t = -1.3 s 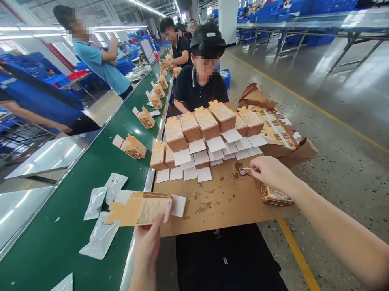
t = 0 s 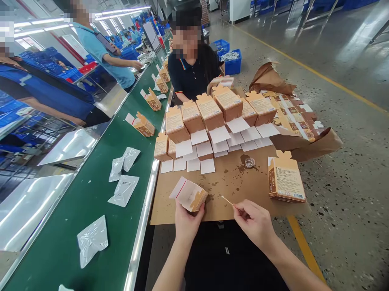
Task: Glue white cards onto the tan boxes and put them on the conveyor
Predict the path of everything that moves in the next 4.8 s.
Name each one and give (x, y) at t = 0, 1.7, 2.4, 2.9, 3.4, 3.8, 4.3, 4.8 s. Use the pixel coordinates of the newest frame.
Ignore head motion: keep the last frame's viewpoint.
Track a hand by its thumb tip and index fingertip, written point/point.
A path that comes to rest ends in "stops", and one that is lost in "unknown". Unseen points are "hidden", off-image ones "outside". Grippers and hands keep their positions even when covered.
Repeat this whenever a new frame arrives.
tan carton with white flap: (190, 195) (104, 185) (126, 166) (122, 157) (125, 144) stops
tan carton with white flap: (162, 147) (162, 147) (162, 147) (162, 147) (145, 164) (171, 191) (177, 186) (181, 188)
wooden glue swab: (229, 202) hidden hidden hidden (262, 170) (252, 164) (208, 201) (211, 199)
left hand: (203, 204)/(188, 194) (130, 184)/(107, 181) (145, 174)/(128, 169) (138, 166)/(123, 164) (148, 163)/(145, 163) (176, 193)/(169, 183) (184, 188)/(174, 182) (191, 193)/(174, 188)

